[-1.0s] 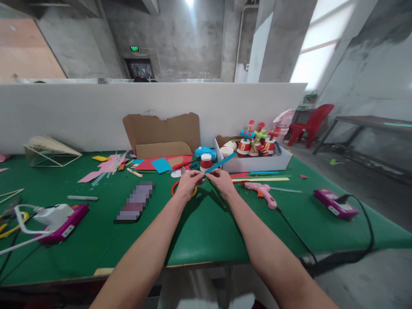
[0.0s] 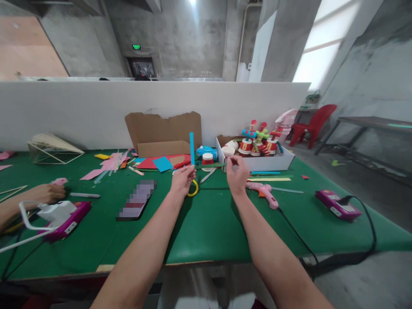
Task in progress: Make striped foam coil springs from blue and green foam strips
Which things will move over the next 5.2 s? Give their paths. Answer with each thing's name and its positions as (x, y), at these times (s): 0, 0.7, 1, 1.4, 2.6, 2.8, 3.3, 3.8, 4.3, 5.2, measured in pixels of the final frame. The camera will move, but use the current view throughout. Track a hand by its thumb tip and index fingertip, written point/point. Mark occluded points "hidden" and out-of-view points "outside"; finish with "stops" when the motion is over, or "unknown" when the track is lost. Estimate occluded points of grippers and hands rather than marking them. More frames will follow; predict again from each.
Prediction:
joined blue and green foam strips: (193, 163) (205, 168) (208, 169) (206, 168) (202, 167) (201, 166) (205, 168) (205, 168) (207, 168) (210, 168)
left hand: (197, 165)/(195, 168) (209, 169)/(207, 171) (206, 167)/(204, 170) (210, 170)/(206, 174) (205, 170)/(201, 172) (205, 169)/(200, 171) (209, 171)/(205, 173) (208, 170)/(205, 173) (209, 171)/(206, 173) (212, 173)/(210, 173)
right hand: (225, 161)/(223, 162) (208, 169)/(207, 174) (209, 169)/(209, 175) (208, 171)/(207, 175) (231, 159)/(231, 162) (236, 160)/(234, 161) (208, 170)/(209, 170) (209, 171)/(210, 170) (208, 170)/(210, 172) (210, 168)/(210, 169)

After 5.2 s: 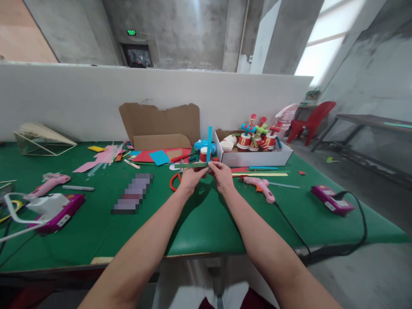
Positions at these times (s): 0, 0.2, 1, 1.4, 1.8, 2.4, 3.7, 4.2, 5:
left hand: (210, 167)/(207, 167) (207, 164)/(205, 166) (204, 160)/(203, 166) (206, 164)/(201, 167) (204, 160)/(202, 167) (208, 165)/(204, 168) stops

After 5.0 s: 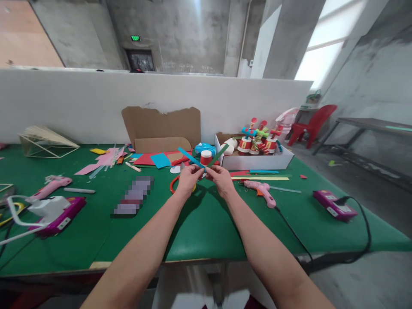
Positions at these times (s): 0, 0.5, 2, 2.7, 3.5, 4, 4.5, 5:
right hand: (205, 168)/(207, 169) (203, 171)/(206, 173) (205, 170)/(207, 170) (206, 167)/(208, 169) (222, 160)/(223, 164) (205, 169)/(207, 169) stops

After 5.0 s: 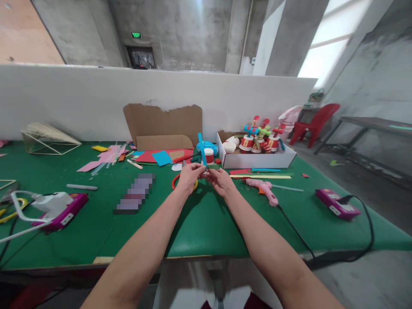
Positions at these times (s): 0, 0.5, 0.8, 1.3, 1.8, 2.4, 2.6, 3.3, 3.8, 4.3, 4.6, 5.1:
right hand: (206, 166)/(209, 167) (207, 166)/(208, 167) (207, 166)/(208, 167) (210, 163)/(211, 164) (207, 166)/(208, 166) (206, 167)/(209, 169) (208, 165)/(210, 167) (206, 168)/(209, 170) (208, 165)/(211, 167) (207, 166)/(208, 168) (207, 165)/(208, 168) (233, 152)/(220, 161)

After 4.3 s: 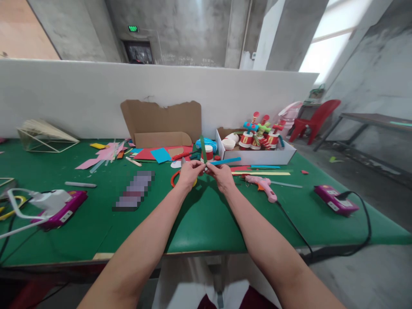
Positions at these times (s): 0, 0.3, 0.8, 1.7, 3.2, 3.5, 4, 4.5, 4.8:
right hand: (206, 163)/(207, 165) (206, 162)/(208, 165) (232, 149)/(219, 157) (215, 158)/(215, 162) (206, 162)/(207, 165) stops

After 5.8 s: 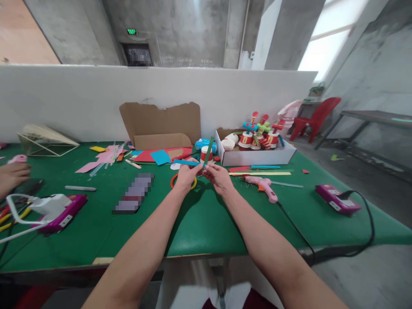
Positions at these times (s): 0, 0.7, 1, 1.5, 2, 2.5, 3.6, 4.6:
right hand: (203, 165)/(206, 164) (203, 165)/(208, 165) (204, 165)/(207, 166) (207, 162)/(210, 165) (205, 164)/(206, 166) (208, 161)/(208, 163) (221, 157)/(220, 159) (204, 164)/(206, 166)

